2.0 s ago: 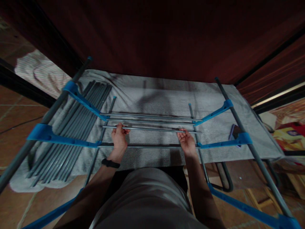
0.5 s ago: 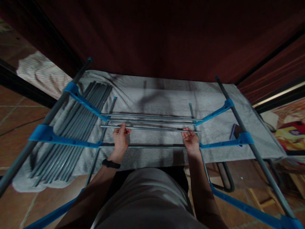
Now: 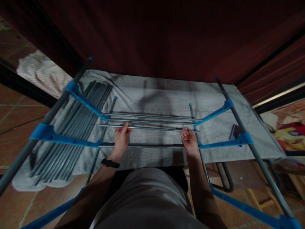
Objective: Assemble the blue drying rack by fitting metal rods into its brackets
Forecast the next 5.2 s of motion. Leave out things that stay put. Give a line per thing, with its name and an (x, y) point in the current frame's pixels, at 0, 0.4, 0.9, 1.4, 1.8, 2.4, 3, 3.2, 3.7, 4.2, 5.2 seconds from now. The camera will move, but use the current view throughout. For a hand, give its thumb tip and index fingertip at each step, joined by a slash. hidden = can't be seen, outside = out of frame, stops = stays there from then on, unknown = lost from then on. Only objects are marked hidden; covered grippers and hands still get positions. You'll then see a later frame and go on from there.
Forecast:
left hand: (128, 123)/(127, 126) (130, 124)/(130, 127) (134, 126)/(133, 128) (138, 129)/(138, 129) (139, 130)/(138, 128) (138, 128)/(138, 129) (139, 129)/(138, 128) (138, 128)/(137, 129) (139, 129)/(138, 128) (138, 127)/(136, 128) (147, 132)/(147, 129)

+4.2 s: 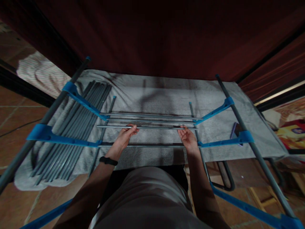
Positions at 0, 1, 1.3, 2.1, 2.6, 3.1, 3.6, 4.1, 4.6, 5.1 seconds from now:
gray metal rod: (149, 128) (150, 129) (149, 126) (129, 120) (146, 122) (150, 131) (148, 132) (150, 132) (148, 132) (150, 130)
left hand: (137, 127)/(136, 128) (146, 131)/(147, 129) (149, 127)/(150, 124) (124, 118)/(129, 105) (150, 125)/(153, 119) (153, 133)/(154, 130) (147, 135)/(153, 132) (140, 133)/(144, 131) (135, 135)/(136, 134) (134, 132)/(137, 131)
right hand: (184, 128)/(186, 127) (189, 129)/(191, 129) (190, 129)/(192, 129) (158, 137)/(156, 138) (175, 134)/(175, 132) (177, 134)/(179, 132) (179, 131)/(181, 131) (185, 130)/(187, 130) (189, 130)/(191, 130) (190, 129)/(192, 130)

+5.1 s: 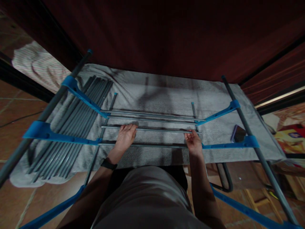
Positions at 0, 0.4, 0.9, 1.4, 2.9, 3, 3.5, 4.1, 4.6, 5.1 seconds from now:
gray metal rod: (152, 130) (151, 130) (152, 130) (151, 130) (151, 130) (152, 130) (154, 128) (155, 130) stops
left hand: (135, 131)/(138, 130) (135, 131)/(139, 129) (135, 132)/(138, 129) (135, 131)/(138, 129) (135, 132)/(139, 131) (135, 132)/(139, 131) (141, 132)/(142, 130) (120, 125)/(120, 125) (114, 125)/(114, 125) (122, 123)/(121, 127)
right hand: (191, 130)/(193, 131) (191, 131)/(193, 131) (192, 131)/(193, 131) (191, 131)/(192, 131) (184, 133)/(187, 131) (183, 133)/(186, 131) (185, 132)/(186, 131) (188, 132)/(189, 131) (193, 134)/(194, 133) (195, 131)/(195, 133)

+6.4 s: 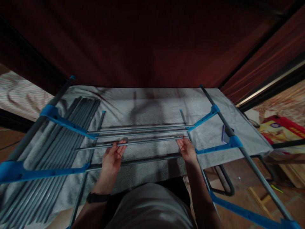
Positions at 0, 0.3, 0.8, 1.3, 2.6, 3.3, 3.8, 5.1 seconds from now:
gray metal rod: (138, 142) (140, 142) (144, 143) (146, 143) (147, 144) (142, 141) (125, 132) (142, 147)
left hand: (117, 142)/(115, 147) (115, 143)/(117, 144) (115, 145)/(115, 144) (110, 146)/(108, 146) (121, 145)/(117, 150) (140, 142)/(139, 142) (127, 131)/(127, 122) (149, 150)/(153, 148)
right hand: (183, 138)/(186, 140) (184, 138)/(186, 140) (183, 138)/(185, 138) (182, 139)/(182, 138) (174, 140)/(175, 140) (173, 139)/(174, 138) (167, 142)/(166, 143) (174, 141)/(175, 141)

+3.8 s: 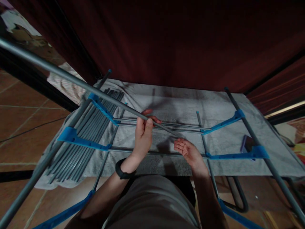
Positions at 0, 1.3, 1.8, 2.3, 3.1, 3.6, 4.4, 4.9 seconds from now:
gray metal rod: (150, 120) (156, 139) (154, 137) (157, 135) (157, 139) (158, 139) (159, 139) (161, 139)
left hand: (152, 120)/(152, 113) (162, 143)/(166, 142) (150, 139)/(151, 138) (147, 138)/(148, 136) (152, 141)/(152, 139) (146, 140)/(148, 139) stops
right hand: (181, 139)/(180, 140) (188, 140)/(189, 140) (197, 138)/(199, 139) (201, 134)/(202, 138) (194, 141)/(196, 140) unknown

